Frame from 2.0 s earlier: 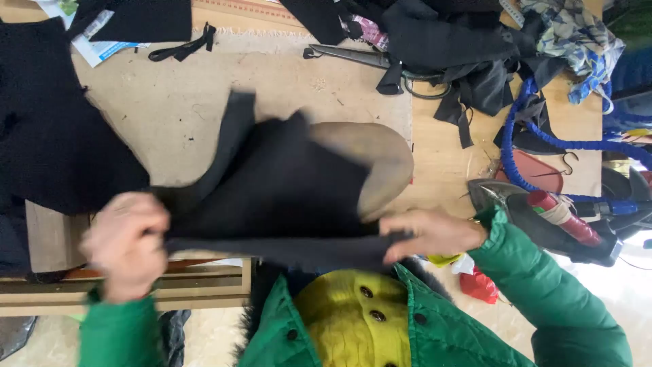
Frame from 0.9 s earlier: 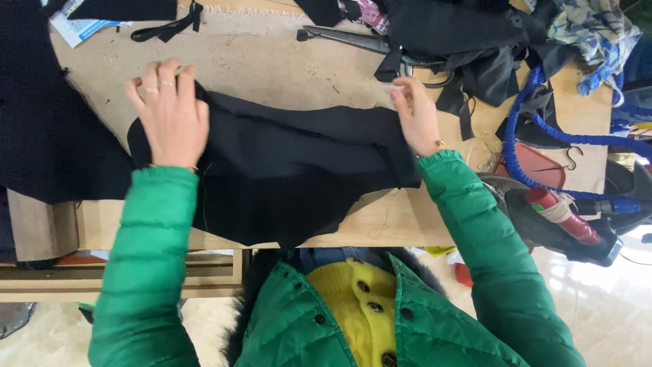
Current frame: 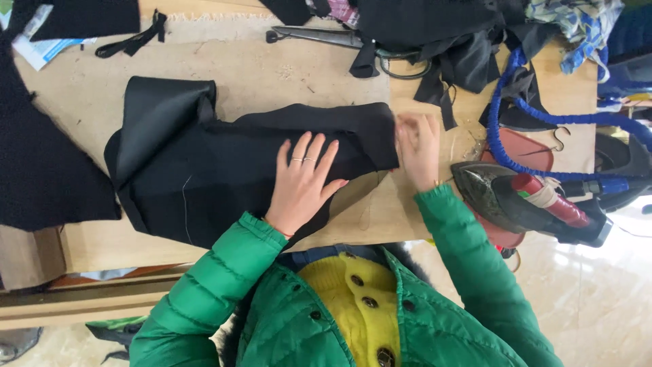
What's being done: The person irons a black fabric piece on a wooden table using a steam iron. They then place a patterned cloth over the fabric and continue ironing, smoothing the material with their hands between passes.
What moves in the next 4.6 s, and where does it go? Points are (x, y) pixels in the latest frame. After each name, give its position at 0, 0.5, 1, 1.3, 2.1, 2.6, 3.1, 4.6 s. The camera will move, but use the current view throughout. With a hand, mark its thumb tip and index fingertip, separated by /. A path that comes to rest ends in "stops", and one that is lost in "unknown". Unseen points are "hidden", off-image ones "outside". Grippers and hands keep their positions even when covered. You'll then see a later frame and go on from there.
steam iron with red handle: (530, 204) (530, 204) (530, 204) (530, 204) (466, 216) (421, 199) (422, 201) (420, 174)
left hand: (347, 180)/(337, 142) (355, 170)/(355, 136) (359, 163)/(359, 138) (362, 183)/(374, 162) (348, 194)/(348, 178) (345, 191)/(342, 178) (346, 190)/(342, 180) (345, 200)/(348, 177)
right hand: (400, 129)/(401, 117) (381, 181)/(385, 181) (411, 229)/(418, 227) (437, 193)/(453, 178) (476, 209)/(485, 183) (416, 200)/(433, 188) (414, 204)/(436, 196) (417, 176)/(438, 160)

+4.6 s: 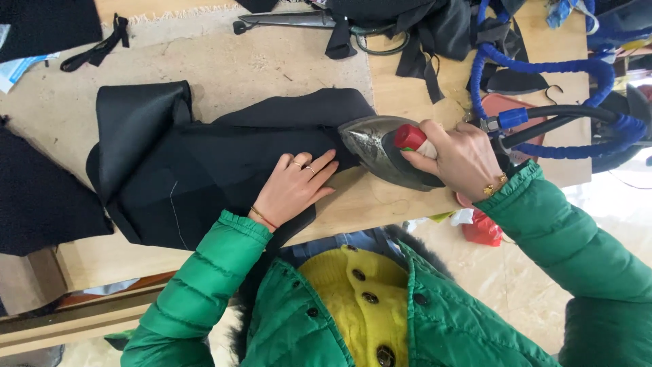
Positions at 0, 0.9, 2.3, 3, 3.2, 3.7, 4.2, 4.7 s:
steam iron with red handle: (407, 151) (439, 170) (428, 199) (432, 205) (433, 205) (423, 198) (416, 188) (407, 175)
left hand: (335, 187)/(335, 163) (325, 192)/(321, 163) (349, 177)/(353, 149) (347, 162)/(345, 145) (349, 172)/(351, 149) (347, 187)/(354, 155) (349, 170)/(344, 138) (340, 161)/(329, 131)
right hand: (405, 153)/(425, 134) (441, 171)/(458, 154) (431, 203)/(447, 184) (435, 207)/(448, 181) (435, 206)/(447, 179) (423, 202)/(437, 178) (412, 190)/(429, 170) (403, 178)/(421, 156)

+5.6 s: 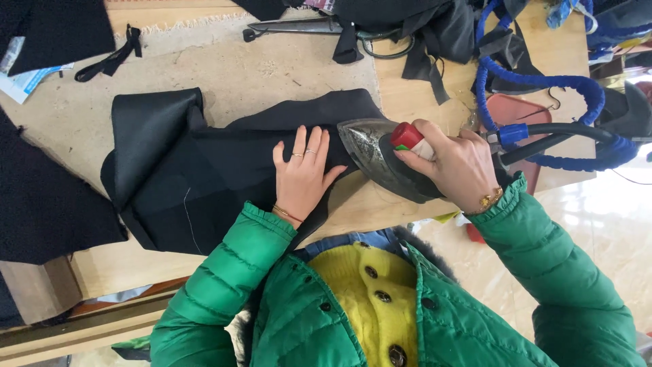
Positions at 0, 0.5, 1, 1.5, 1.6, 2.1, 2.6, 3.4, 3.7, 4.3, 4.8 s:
steam iron with red handle: (405, 155) (413, 164) (411, 160) (408, 157) (406, 156) (399, 149) (382, 142) (335, 137) (322, 135) (369, 145) (381, 150)
left hand: (346, 166)/(327, 134) (341, 156)/(328, 127) (326, 152)/(326, 130) (334, 158)/(331, 132) (335, 159)/(329, 132) (324, 157)/(308, 128) (310, 161)/(291, 132) (276, 163)/(249, 134) (250, 159)/(227, 136) (246, 153)/(228, 135) (245, 153)/(234, 133)
right hand: (405, 157)/(418, 131) (412, 167)/(426, 143) (411, 160)/(426, 137) (408, 159)/(421, 134) (405, 158)/(419, 134) (399, 146)/(412, 122) (380, 139)/(394, 116) (329, 142)/(341, 115) (312, 138)/(328, 112) (364, 144)/(385, 123) (377, 145)/(391, 122)

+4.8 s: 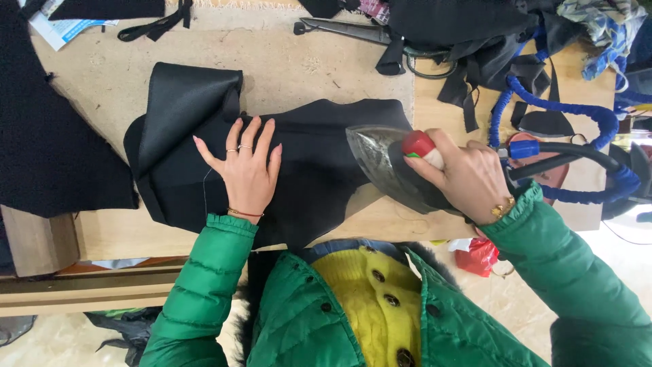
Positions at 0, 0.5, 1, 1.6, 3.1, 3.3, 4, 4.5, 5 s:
steam iron with red handle: (416, 165) (330, 137) (329, 134) (416, 163) (315, 143) (333, 140) (414, 166) (429, 190) (451, 213)
wooden clapper block: (41, 243) (41, 243) (41, 243) (41, 243) (29, 220) (24, 228) (57, 310) (105, 170) (342, 152)
left hand: (280, 143)/(273, 121) (266, 143)/(255, 121) (248, 135)/(245, 123) (254, 134)/(246, 122) (75, 213)/outside (73, 221)/outside (60, 333)/(78, 296) (159, 229)/(159, 194) (304, 196)/(309, 131)
right hand: (413, 160)/(430, 140) (316, 127)/(336, 103) (313, 112)/(329, 86) (413, 153)/(433, 141) (302, 123)/(308, 93) (320, 110)/(333, 92) (413, 151)/(417, 136) (432, 193)/(439, 170) (452, 222)/(462, 200)

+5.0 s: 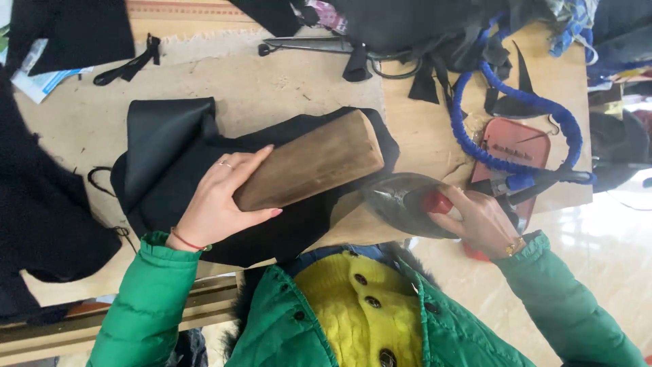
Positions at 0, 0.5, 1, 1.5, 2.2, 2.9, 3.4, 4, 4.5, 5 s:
black fabric piece: (239, 178) (239, 178) (239, 178) (239, 177) (244, 171) (244, 175) (244, 175) (245, 172) (247, 173) (281, 177)
steam iron with red handle: (430, 206) (521, 193) (539, 193) stops
wooden clapper block: (306, 163) (294, 209) (359, 214) (356, 156) (358, 138) (396, 151) (376, 149) (414, 80) (428, 41) (430, 47)
left hand: (278, 210)/(271, 148) (277, 236)/(289, 187) (328, 234)/(353, 195) (294, 170)/(290, 155) (309, 168)/(298, 140) (335, 169)/(324, 141) (340, 167)/(332, 139) (336, 182)/(326, 151) (316, 236)/(299, 214) (371, 228)/(363, 229)
right hand: (432, 215)/(440, 192) (529, 178)/(531, 175) (389, 256)/(393, 199) (360, 185)/(361, 145) (356, 166)/(355, 125) (383, 178)/(406, 133) (367, 176)/(385, 139) (401, 103)/(421, 61) (407, 58)/(426, 13) (397, 128)/(407, 126)

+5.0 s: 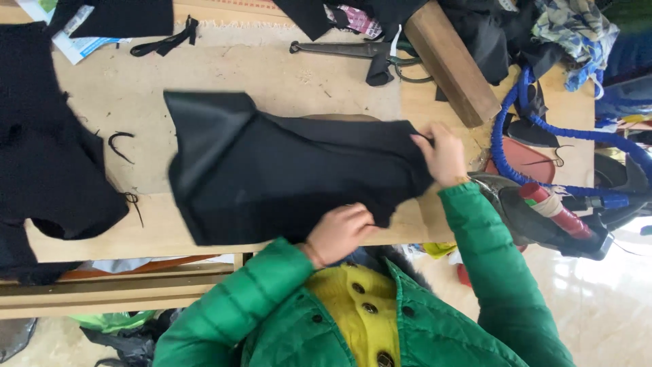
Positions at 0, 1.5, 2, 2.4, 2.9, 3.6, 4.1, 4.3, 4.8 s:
black fabric piece: (290, 173) (342, 172) (330, 177) (323, 187) (318, 191) (309, 186) (297, 183) stops
steam iron with red handle: (545, 216) (545, 216) (520, 204) (527, 207) (490, 207) (407, 181) (380, 166) (375, 163) (361, 151)
left hand: (377, 226)/(369, 227) (335, 172)/(323, 143) (339, 185)/(339, 149) (349, 185)/(343, 150) (342, 187)/(338, 152) (318, 155)/(307, 128) (290, 143)/(290, 119) (281, 142)/(269, 120) (287, 141)/(279, 131)
right hand: (411, 137)/(421, 135) (420, 200)/(430, 178) (517, 206)/(556, 179) (515, 200)/(531, 187) (497, 212)/(509, 170) (400, 186)/(414, 163) (371, 167)/(383, 143) (362, 163)/(378, 137) (346, 151)/(361, 121)

